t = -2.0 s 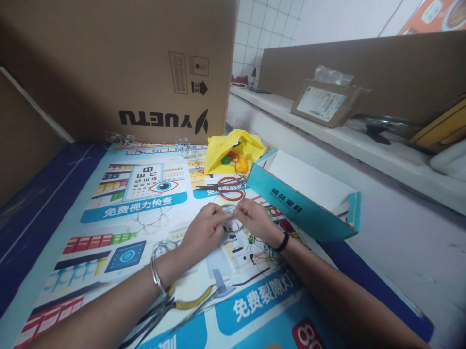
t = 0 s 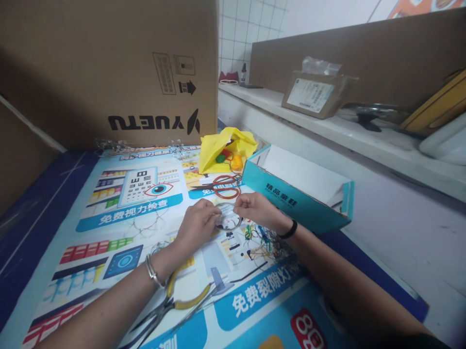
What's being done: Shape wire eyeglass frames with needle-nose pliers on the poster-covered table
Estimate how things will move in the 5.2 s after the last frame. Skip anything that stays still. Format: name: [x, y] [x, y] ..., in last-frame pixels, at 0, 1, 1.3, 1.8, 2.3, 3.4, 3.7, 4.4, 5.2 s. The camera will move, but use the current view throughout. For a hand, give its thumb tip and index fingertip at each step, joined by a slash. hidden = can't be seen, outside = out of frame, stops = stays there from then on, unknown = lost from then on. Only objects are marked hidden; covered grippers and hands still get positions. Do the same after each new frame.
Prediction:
left hand: [217, 215]/[223, 216] [218, 234]/[228, 219] [218, 234]/[228, 219] [218, 234]/[228, 220] [218, 234]/[228, 220] [220, 225]/[229, 220] [217, 216]/[221, 219] stops
right hand: [233, 211]/[236, 215] [237, 218]/[236, 221] [237, 217]/[236, 221] [237, 217]/[236, 221] [237, 218]/[236, 220] [233, 216]/[235, 219] [226, 217]/[229, 219] [223, 216]/[228, 218] [224, 218]/[225, 223]

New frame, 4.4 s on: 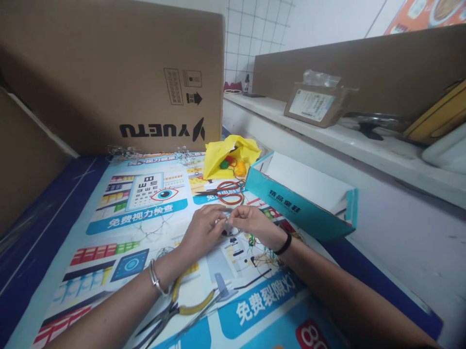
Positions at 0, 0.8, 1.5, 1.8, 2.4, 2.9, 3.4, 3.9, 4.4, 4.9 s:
left hand: [223, 219]/[228, 222] [221, 219]/[225, 225] [161, 208]/[165, 211] [158, 210]/[163, 211] [159, 208]/[164, 210] [160, 209]/[165, 212] [155, 206]/[159, 210] [161, 210]/[165, 212] stops

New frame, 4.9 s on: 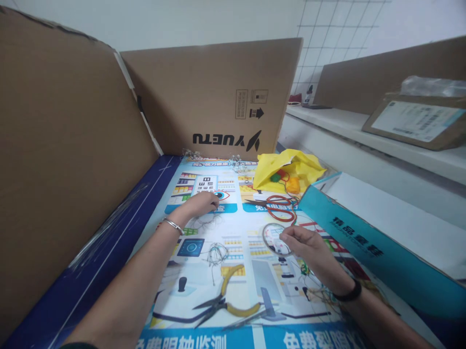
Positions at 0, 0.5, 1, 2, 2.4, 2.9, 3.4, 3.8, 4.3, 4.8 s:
left hand: [214, 208]/[216, 211] [216, 203]/[216, 207] [278, 228]/[277, 235] [277, 230]/[278, 239] [279, 231]/[279, 238] [278, 230]/[279, 238] [279, 231]/[277, 238] stops
right hand: [281, 234]/[285, 243] [282, 234]/[286, 243] [293, 235]/[294, 247] [284, 240]/[286, 250] stops

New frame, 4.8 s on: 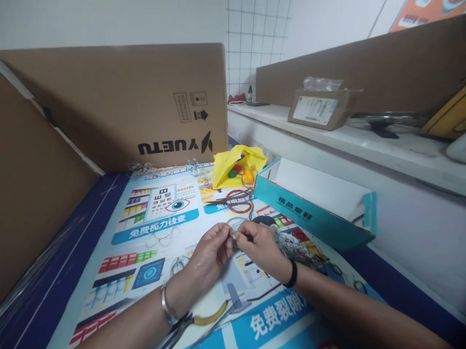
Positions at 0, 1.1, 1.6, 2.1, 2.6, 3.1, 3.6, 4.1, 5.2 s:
left hand: [230, 227]/[229, 236] [230, 228]/[232, 234] [232, 230]/[232, 236] [231, 229]/[231, 237] [232, 230]/[231, 236] [233, 231]/[232, 233] [231, 231]/[231, 233] [230, 228]/[229, 226] [232, 231]/[233, 228]
right hand: [239, 235]/[241, 243] [239, 235]/[242, 243] [238, 234]/[242, 243] [237, 234]/[241, 243] [237, 235]/[241, 242] [235, 234]/[240, 240] [244, 231]/[249, 237] [246, 238]/[247, 243] [244, 240]/[246, 247]

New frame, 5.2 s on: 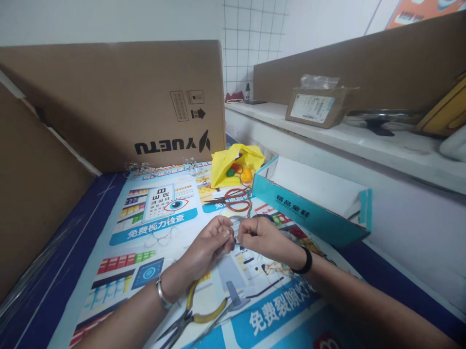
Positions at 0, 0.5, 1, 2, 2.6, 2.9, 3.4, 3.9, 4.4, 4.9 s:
right hand: [243, 239]/[244, 245] [242, 241]/[245, 246] [232, 232]/[238, 241] [237, 229]/[240, 231] [243, 216]/[248, 225] [244, 221]/[249, 228] [247, 223]/[250, 229] stops

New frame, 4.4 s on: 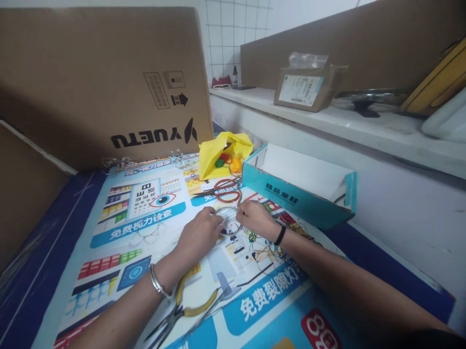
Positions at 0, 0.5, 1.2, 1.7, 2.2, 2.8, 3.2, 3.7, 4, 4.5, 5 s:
left hand: [223, 223]/[223, 226] [219, 225]/[220, 225] [232, 231]/[235, 227] [223, 217]/[227, 218] [219, 213]/[220, 220] [225, 216]/[225, 223] [222, 215]/[222, 222] [209, 214]/[215, 214] [207, 219]/[219, 220] [202, 219]/[217, 218] [203, 219]/[218, 218]
right hand: [240, 214]/[242, 220] [240, 214]/[242, 220] [240, 214]/[243, 220] [231, 211]/[237, 218] [229, 212]/[234, 217] [226, 219]/[232, 223] stops

